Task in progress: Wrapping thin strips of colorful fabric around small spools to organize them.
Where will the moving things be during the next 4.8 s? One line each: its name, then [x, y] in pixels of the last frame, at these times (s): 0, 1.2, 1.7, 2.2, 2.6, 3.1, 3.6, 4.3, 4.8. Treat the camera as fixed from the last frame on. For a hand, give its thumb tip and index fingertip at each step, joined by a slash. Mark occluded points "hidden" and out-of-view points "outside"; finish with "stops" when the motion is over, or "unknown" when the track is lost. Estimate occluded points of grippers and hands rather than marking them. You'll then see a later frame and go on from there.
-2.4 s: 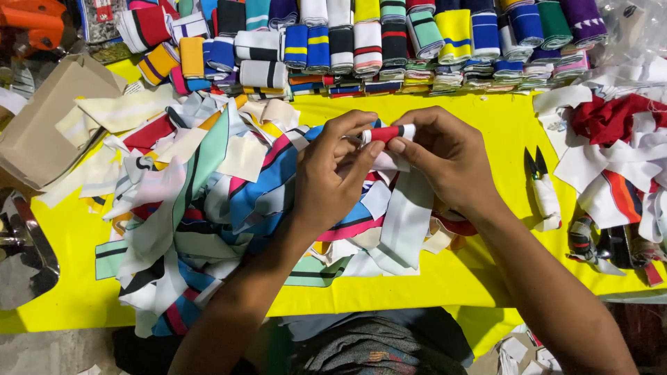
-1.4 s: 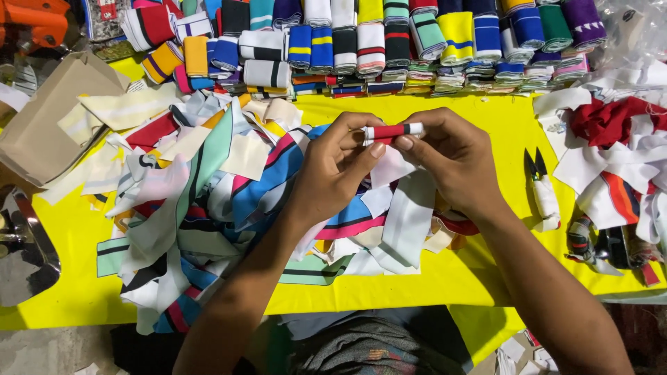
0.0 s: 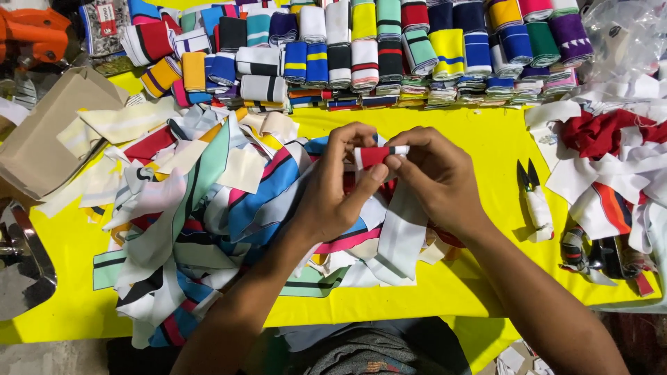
red, white and black striped fabric strip roll: [379, 156] [381, 149] [378, 153] [372, 157] [379, 149] [541, 64] [479, 72] [383, 149] [374, 153]
left hand: [382, 174]/[374, 131] [371, 164]/[364, 126] [363, 160]/[368, 148] [363, 160]/[367, 154] [377, 169]/[370, 152] [392, 201]/[390, 186] [376, 182]/[393, 190] [366, 160]/[372, 136] [376, 162]/[373, 135]
right hand: [395, 159]/[388, 144] [395, 157]/[386, 143] [394, 159]/[388, 147] [391, 159]/[383, 150] [398, 154]/[394, 141] [578, 64]/[581, 64] [494, 88]/[498, 83] [396, 162]/[402, 148] [395, 156]/[390, 146]

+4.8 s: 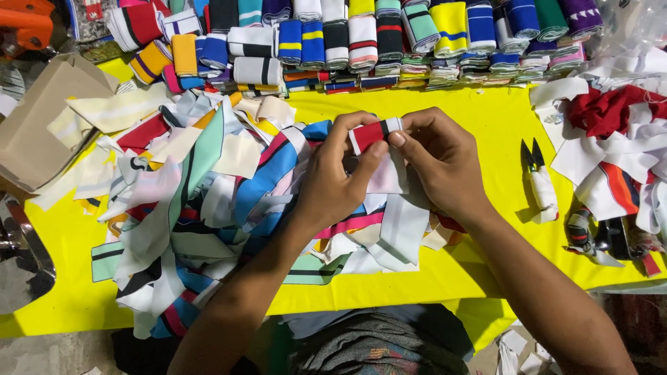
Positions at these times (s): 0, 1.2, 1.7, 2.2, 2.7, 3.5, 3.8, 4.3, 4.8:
red, white and black striped fabric strip roll: [375, 134] [384, 136] [381, 147] [379, 141] [385, 142] [386, 141] [384, 142] [380, 135] [379, 133]
left hand: [378, 142]/[375, 116] [380, 153]/[379, 127] [347, 136]/[366, 135] [380, 147]/[375, 124] [378, 149]/[381, 134] [369, 149]/[376, 132] [356, 140]/[372, 130] [376, 145]/[373, 123] [368, 141]/[365, 117]
right hand: [397, 137]/[391, 127] [400, 141]/[393, 124] [409, 143]/[392, 128] [394, 145]/[387, 124] [399, 145]/[397, 126] [403, 142]/[396, 124] [415, 140]/[398, 128] [394, 143]/[391, 113] [395, 148]/[388, 130]

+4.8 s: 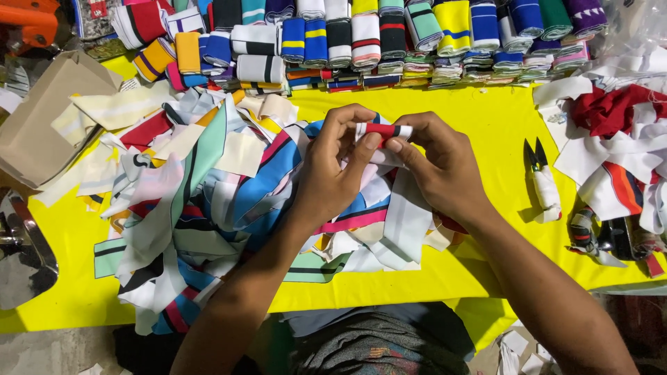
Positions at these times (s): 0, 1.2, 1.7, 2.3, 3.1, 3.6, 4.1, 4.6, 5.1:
left hand: [372, 139]/[369, 115] [385, 146]/[375, 120] [392, 153]/[361, 84] [371, 142]/[373, 119] [372, 145]/[373, 123] [369, 141]/[371, 125] [374, 142]/[372, 118] [377, 143]/[375, 124] [367, 146]/[378, 127]
right hand: [398, 146]/[392, 128] [393, 142]/[388, 114] [404, 138]/[393, 112] [406, 138]/[396, 119] [413, 146]/[393, 131] [401, 143]/[390, 118] [404, 142]/[393, 128] [402, 139]/[393, 121] [406, 143]/[399, 127]

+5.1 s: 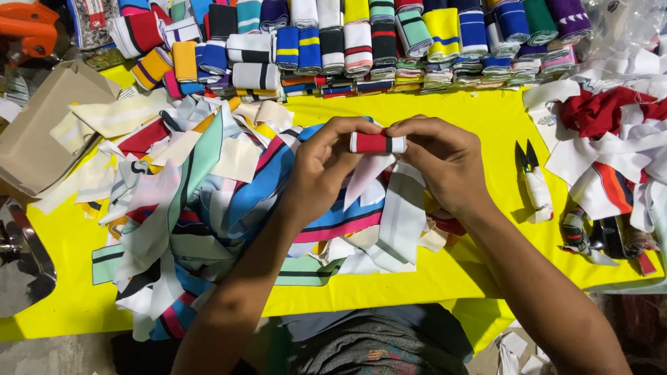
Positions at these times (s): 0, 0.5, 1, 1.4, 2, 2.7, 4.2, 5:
red, white and black striped fabric strip roll: [377, 144] [374, 136] [367, 133] [375, 131] [370, 130] [378, 125] [376, 128] [536, 54]
left hand: [360, 149]/[371, 130] [361, 145]/[365, 114] [364, 140]/[366, 123] [370, 142]/[373, 119] [365, 135]/[365, 115] [366, 139]/[367, 122] [370, 140]/[368, 121] [424, 130]/[421, 125]
right hand: [399, 145]/[392, 130] [396, 143]/[388, 126] [386, 144]/[384, 121] [400, 137]/[398, 116] [395, 141]/[387, 126] [396, 138]/[385, 116] [396, 136]/[396, 101] [553, 60]/[559, 46]

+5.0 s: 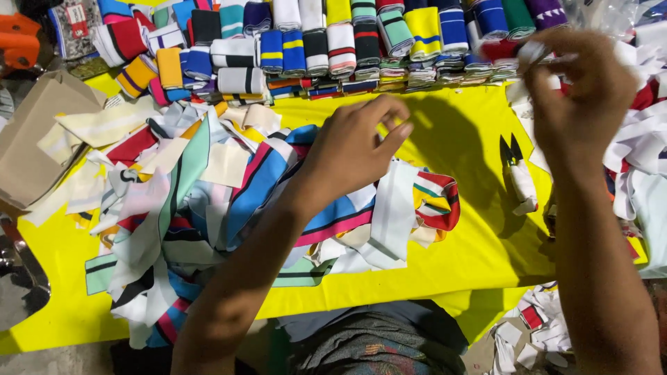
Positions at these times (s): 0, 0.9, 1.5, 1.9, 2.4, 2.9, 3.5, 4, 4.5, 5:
red, white and black striped fabric strip roll: [511, 51] [515, 8] [513, 16] [518, 13] stops
mint green fabric strip with black stripe and white back: [394, 210] [394, 210] [394, 210] [394, 210] [394, 210] [394, 210] [392, 219] [400, 205] [399, 211] [364, 196]
left hand: [407, 129]/[404, 124] [508, 17]/outside unknown
right hand: [527, 57]/[531, 43] [532, 36]/[525, 16] [527, 46]/[528, 5] [467, 61]/[467, 36] [398, 79]/[398, 50] [397, 80]/[407, 44] [393, 180]/[386, 172] [371, 166]/[381, 164] [385, 191]/[398, 191] [362, 197]/[374, 175]

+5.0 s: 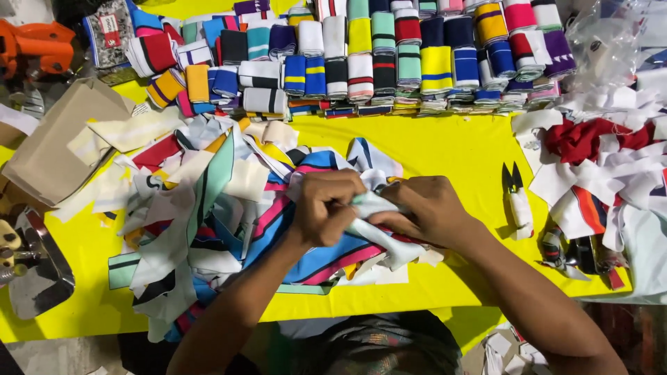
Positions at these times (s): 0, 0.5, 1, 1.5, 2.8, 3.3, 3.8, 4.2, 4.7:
mint green fabric strip with black stripe and white back: [375, 214] [357, 199] [369, 167] [371, 175] [367, 177] [375, 177] [376, 186] [370, 181] [371, 173]
left hand: [357, 207]/[331, 214] [326, 210]/[327, 214] [333, 177]/[360, 182] [354, 206]/[358, 210] [368, 174]/[376, 161] [360, 173]/[378, 164] [356, 175]/[379, 178] [372, 178]/[376, 165] [369, 173]/[370, 164]
right hand: [375, 216]/[386, 197] [418, 165]/[406, 151] [447, 140]/[435, 128] [432, 179]/[420, 147] [385, 173]/[375, 155] [391, 172]/[379, 154] [396, 172]/[378, 170] [381, 173]/[377, 159] [381, 171]/[380, 157]

